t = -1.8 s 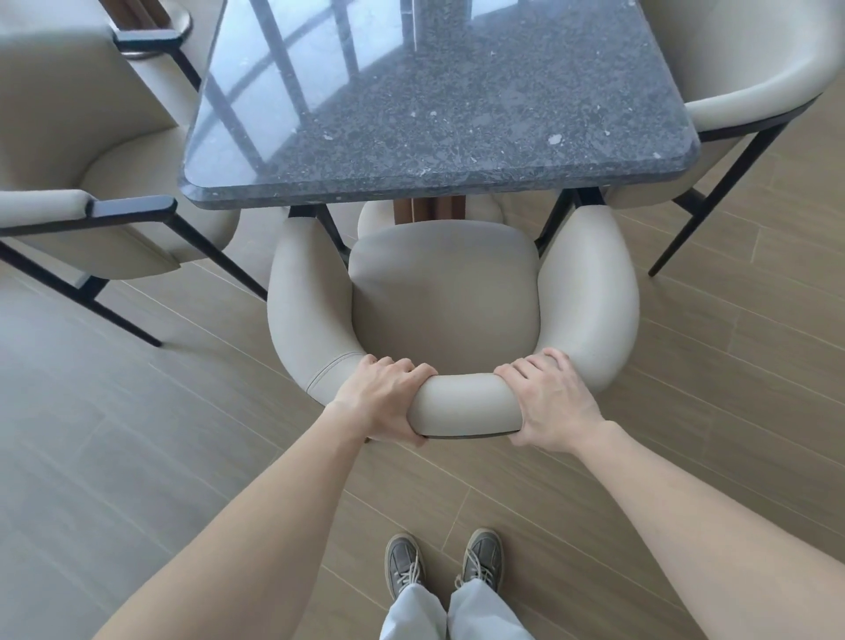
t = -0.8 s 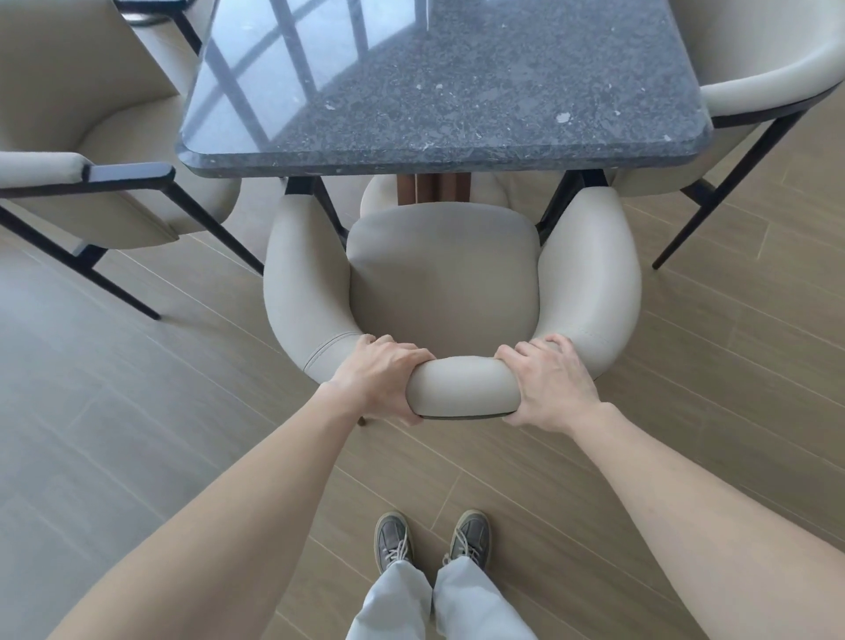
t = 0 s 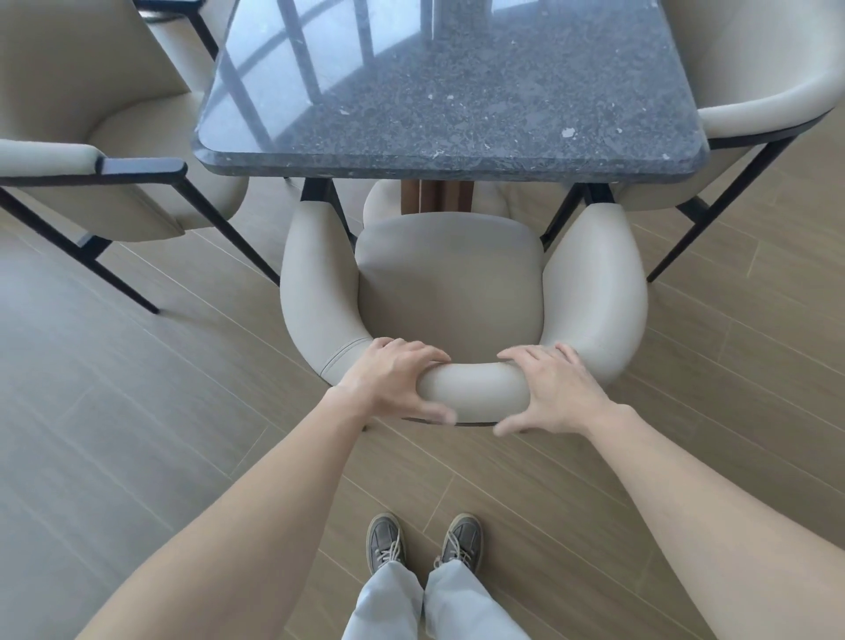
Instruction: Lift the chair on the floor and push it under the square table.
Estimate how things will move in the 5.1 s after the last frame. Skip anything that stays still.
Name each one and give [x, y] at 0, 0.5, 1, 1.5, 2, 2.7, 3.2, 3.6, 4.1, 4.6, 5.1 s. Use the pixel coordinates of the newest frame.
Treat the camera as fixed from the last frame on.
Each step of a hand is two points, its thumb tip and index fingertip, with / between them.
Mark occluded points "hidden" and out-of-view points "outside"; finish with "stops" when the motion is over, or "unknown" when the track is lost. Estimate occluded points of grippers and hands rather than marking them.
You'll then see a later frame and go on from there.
beige leather armchair: [459, 314] [351, 271] stops
beige leather armchair: [112, 125] [112, 125] [112, 125] [112, 125] [112, 125] [112, 125] [112, 125] [112, 125] [98, 127] [183, 106] [214, 98]
right hand: [490, 423]/[496, 355] outside unknown

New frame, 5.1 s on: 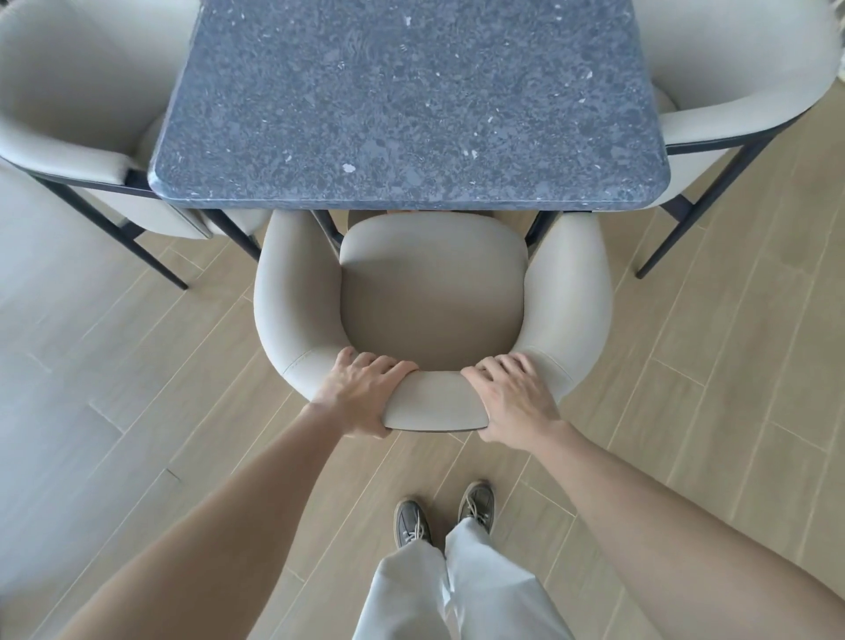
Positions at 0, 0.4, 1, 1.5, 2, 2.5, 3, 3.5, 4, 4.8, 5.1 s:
beige leather armchair: [433, 317] [410, 323] [388, 324] [426, 328] [415, 335] [417, 338] [119, 96] stops
left hand: [391, 427]/[412, 367] [362, 432]/[371, 384] [338, 439]/[361, 383] [395, 454]/[412, 403] [367, 464]/[380, 417] [369, 471]/[385, 420] [317, 308]/[329, 265] unknown
right hand: [480, 431]/[470, 379] [452, 439]/[437, 387] [437, 436]/[424, 392] [488, 449]/[475, 397] [465, 461]/[449, 410] [466, 466]/[451, 413] [444, 335]/[458, 283] unknown

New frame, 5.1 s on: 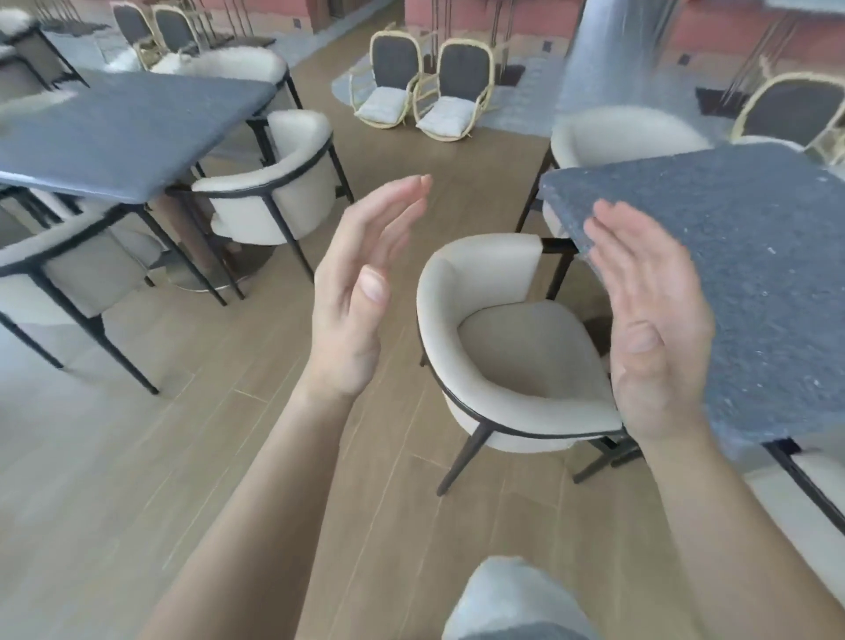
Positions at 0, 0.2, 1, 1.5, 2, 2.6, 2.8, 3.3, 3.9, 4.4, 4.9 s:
beige leather armchair: [522, 346] [522, 346] [522, 346] [522, 346] [498, 326] [544, 314] [544, 313] [514, 312] [539, 304] [535, 302] [525, 259]
left hand: [398, 246]/[419, 186] [334, 172]/[389, 136] [378, 61]/[442, 63] [442, 241]/[490, 238] [416, 309]/[454, 312] [473, 298]/[508, 298] [473, 300]/[508, 298] [438, 306]/[471, 306] [468, 297]/[502, 296] [462, 299]/[495, 298] [538, 161]/[553, 184]
right hand: [628, 306]/[604, 220] [518, 245]/[543, 189] [440, 105]/[516, 121] [441, 241]/[495, 255] [418, 347]/[448, 345] [476, 340]/[508, 332] [477, 341]/[509, 331] [442, 348]/[472, 335] [479, 339]/[508, 327] [476, 340]/[506, 324] [565, 224]/[587, 243]

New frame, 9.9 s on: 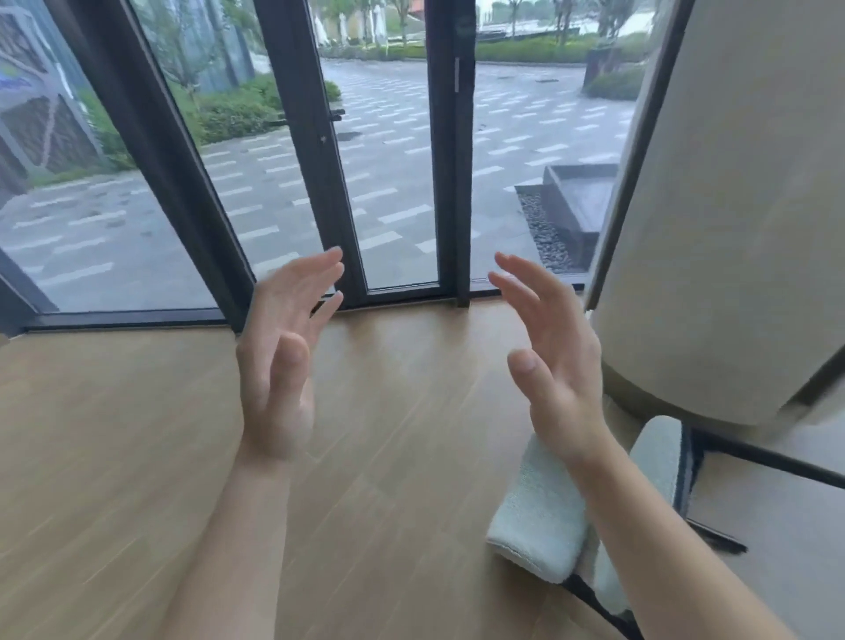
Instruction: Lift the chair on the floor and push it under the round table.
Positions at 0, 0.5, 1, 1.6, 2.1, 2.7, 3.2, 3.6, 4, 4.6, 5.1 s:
pale green fabric chair: [601, 515] [601, 515] [601, 515] [601, 515] [601, 515] [566, 516] [607, 486] [763, 497] outside outside outside
left hand: [290, 311]/[321, 249] [360, 145]/[387, 130] [459, 138]/[490, 135] [567, 259]/[593, 272] [552, 433]/[560, 445] [533, 474]/[527, 478] [574, 442]/[571, 441] [707, 438]/[694, 427] outside/[821, 451] outside [835, 498]/outside
right hand: [515, 324]/[509, 262] [467, 177]/[493, 157] [493, 175]/[544, 179] [565, 292]/[605, 325] [539, 461]/[548, 482] [520, 504]/[516, 512] [555, 475]/[547, 495] [705, 491]/[694, 516] outside outside outside

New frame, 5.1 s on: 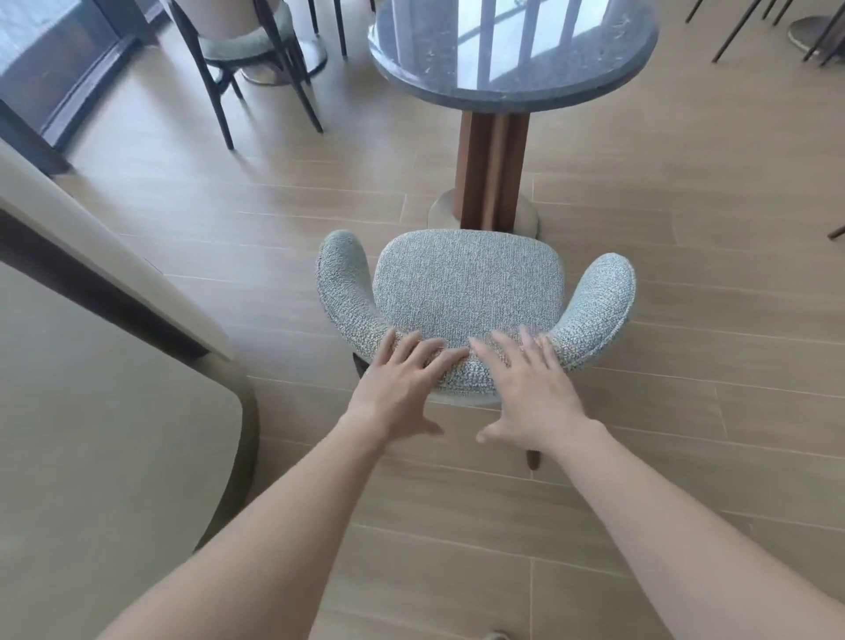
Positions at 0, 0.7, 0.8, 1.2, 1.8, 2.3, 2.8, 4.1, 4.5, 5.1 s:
pale green fabric chair: [471, 314] [464, 288] [468, 270] [488, 191] [480, 171] [416, 172] [362, 161] [355, 160] [390, 173] [441, 200]
left hand: [445, 441]/[462, 348] [423, 373]/[444, 330] [424, 351]/[446, 313] [451, 267]/[466, 236] [449, 248]/[461, 223] [359, 240]/[387, 221] [294, 215]/[319, 206] [306, 223]/[323, 209] [362, 248]/[378, 226] [418, 278]/[434, 254]
right hand: [468, 435]/[474, 332] [498, 370]/[491, 351] [499, 350]/[491, 334] [522, 261]/[508, 251] [515, 246]/[498, 222] [421, 252]/[418, 234] [340, 236]/[346, 217] [343, 240]/[348, 214] [410, 253]/[403, 228] [476, 282]/[465, 257]

